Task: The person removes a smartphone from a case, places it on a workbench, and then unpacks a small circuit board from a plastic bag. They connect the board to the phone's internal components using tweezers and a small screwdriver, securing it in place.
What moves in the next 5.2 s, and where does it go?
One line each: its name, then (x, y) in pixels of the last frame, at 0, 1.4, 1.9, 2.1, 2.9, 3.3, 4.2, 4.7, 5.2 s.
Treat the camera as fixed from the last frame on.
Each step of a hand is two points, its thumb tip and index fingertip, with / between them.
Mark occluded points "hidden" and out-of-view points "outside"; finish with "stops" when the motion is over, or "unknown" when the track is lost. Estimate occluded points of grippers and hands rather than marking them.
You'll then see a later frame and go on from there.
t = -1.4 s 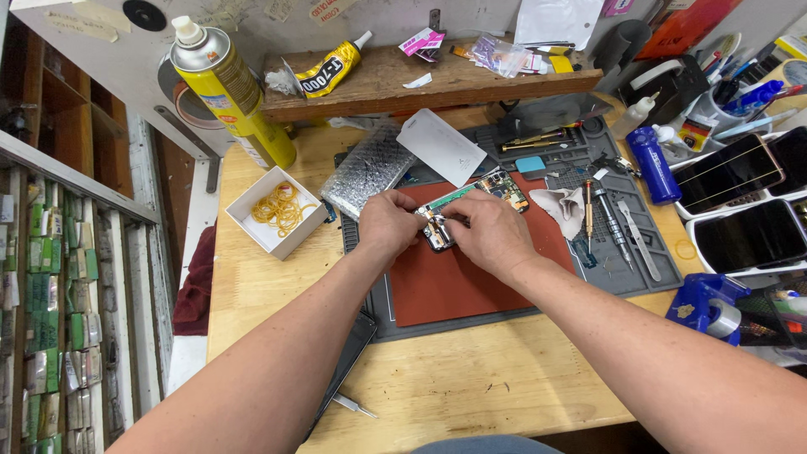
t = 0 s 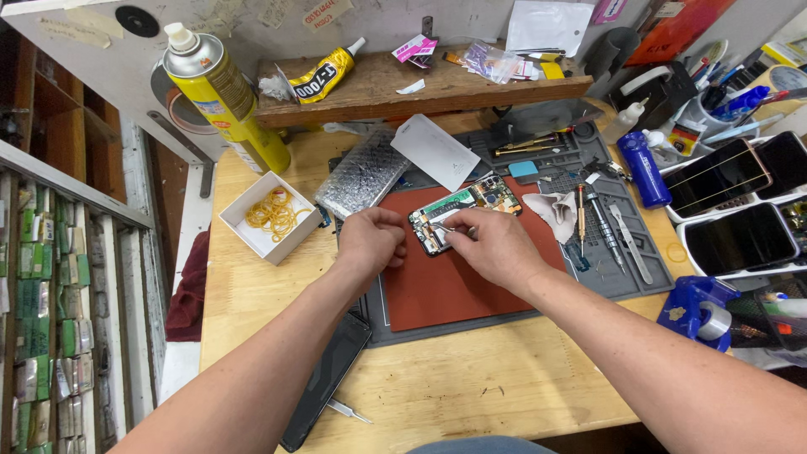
left hand: (400, 233)/(402, 224) (417, 220)/(409, 213) stops

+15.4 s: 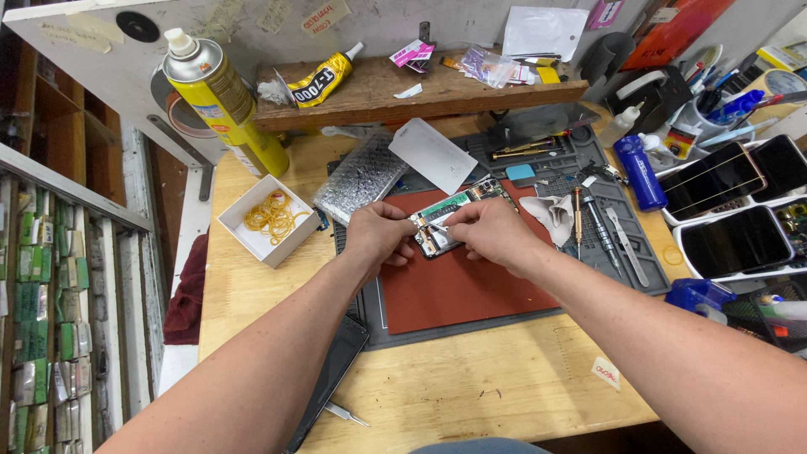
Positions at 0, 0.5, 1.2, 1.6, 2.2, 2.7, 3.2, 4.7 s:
curved metal tweezers: (443, 228) (451, 233) (453, 240) (452, 240) (449, 240) (459, 239) (456, 245) (457, 246)
right hand: (450, 231)/(444, 228) (452, 240)/(449, 230) (450, 245)/(447, 235) stops

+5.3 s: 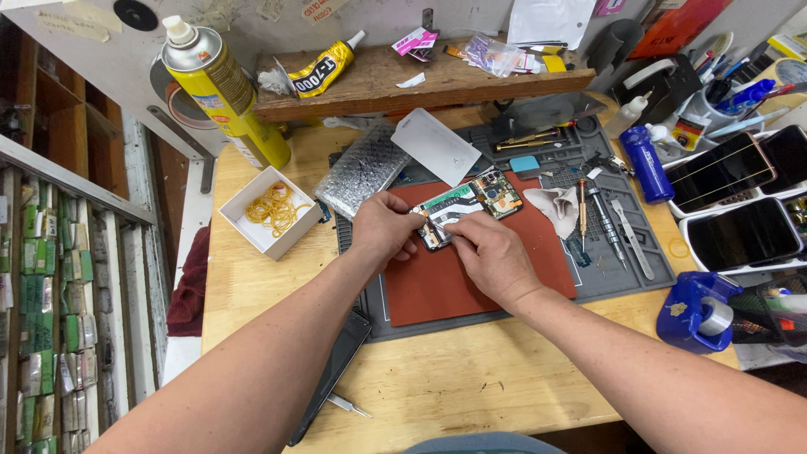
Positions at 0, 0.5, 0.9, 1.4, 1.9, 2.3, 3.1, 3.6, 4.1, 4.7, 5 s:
opened smartphone with exposed internals: (465, 208) (466, 208) (469, 210) (474, 230) stops
curved metal tweezers: (462, 240) (463, 239) (518, 217) (532, 207) (530, 218) (535, 219) (518, 172) (558, 173) (557, 222) (539, 262) (539, 262)
small black speaker module: hidden hidden hidden (364, 233) (365, 245) (393, 231) (467, 195) (485, 188) (483, 206) (464, 264) (451, 275)
left hand: (423, 218)/(409, 215) (423, 218)/(409, 214) (423, 214)/(423, 210) (443, 243)/(439, 247) (360, 243)/(341, 248) (369, 239)/(351, 236) (449, 199)/(448, 187) (455, 180)/(467, 171) (462, 207)/(460, 202) (446, 253)/(444, 253) (423, 260)/(424, 257)
right hand: (455, 239)/(450, 229) (457, 235)/(454, 226) (500, 224)/(498, 230) (511, 220)/(510, 230) (512, 220)/(511, 241) (513, 222)/(510, 243) (487, 190)/(482, 199) (517, 185)/(508, 190) (538, 226)/(544, 224) (474, 274)/(472, 255) (473, 297)/(474, 284)

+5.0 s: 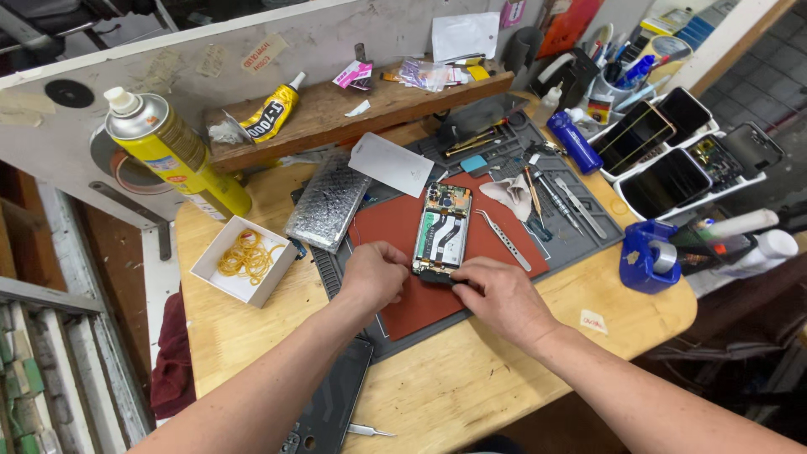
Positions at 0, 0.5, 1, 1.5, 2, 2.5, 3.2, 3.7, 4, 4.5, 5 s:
small black speaker module: (435, 276) (439, 272) (436, 271) (442, 272) (437, 255) (444, 262) (443, 274) stops
left hand: (405, 270)/(405, 266) (416, 270)/(412, 268) (419, 275)/(413, 274) (417, 275)/(415, 274) (429, 254)/(426, 250) (423, 266)/(423, 247) (418, 267)/(416, 257) (419, 265)/(421, 262) stops
right hand: (460, 290)/(458, 278) (458, 287)/(456, 275) (455, 285)/(455, 273) (458, 287)/(459, 254) (446, 278)/(453, 246) (463, 256)/(455, 248) (457, 288)/(460, 273) (455, 285)/(460, 269) (456, 284)/(458, 270) (455, 284)/(458, 276) (455, 283)/(461, 276)

